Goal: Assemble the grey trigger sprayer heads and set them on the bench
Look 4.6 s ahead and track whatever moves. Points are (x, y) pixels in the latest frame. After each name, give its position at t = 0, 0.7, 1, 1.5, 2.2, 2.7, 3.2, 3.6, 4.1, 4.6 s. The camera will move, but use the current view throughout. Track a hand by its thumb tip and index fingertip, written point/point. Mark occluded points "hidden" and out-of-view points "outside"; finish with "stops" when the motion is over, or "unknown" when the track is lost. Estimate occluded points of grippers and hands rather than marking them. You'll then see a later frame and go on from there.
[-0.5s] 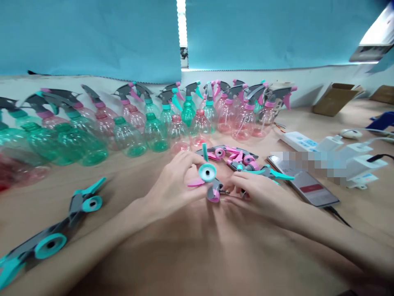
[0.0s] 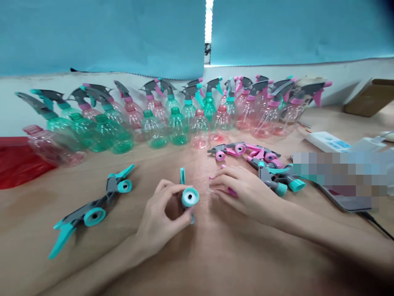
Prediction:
grey and pink trigger sprayer head: (229, 186) (219, 170) stops
left hand: (188, 203)/(192, 192) (192, 201)/(193, 189) (192, 205)/(198, 188) (192, 206)/(202, 199) (189, 204)/(197, 201) (187, 203)/(196, 192) (189, 199)/(192, 188) (192, 202)/(192, 190) (190, 200)/(195, 191) (194, 206)/(195, 201)
right hand: (216, 192)/(212, 190) (201, 196)/(201, 204) (204, 198)/(202, 206) (208, 202)/(209, 208) (210, 209)/(206, 207) (206, 205)/(202, 210) (199, 197)/(193, 199) (202, 190)/(201, 195) (207, 198)/(199, 203) (206, 203)/(204, 202)

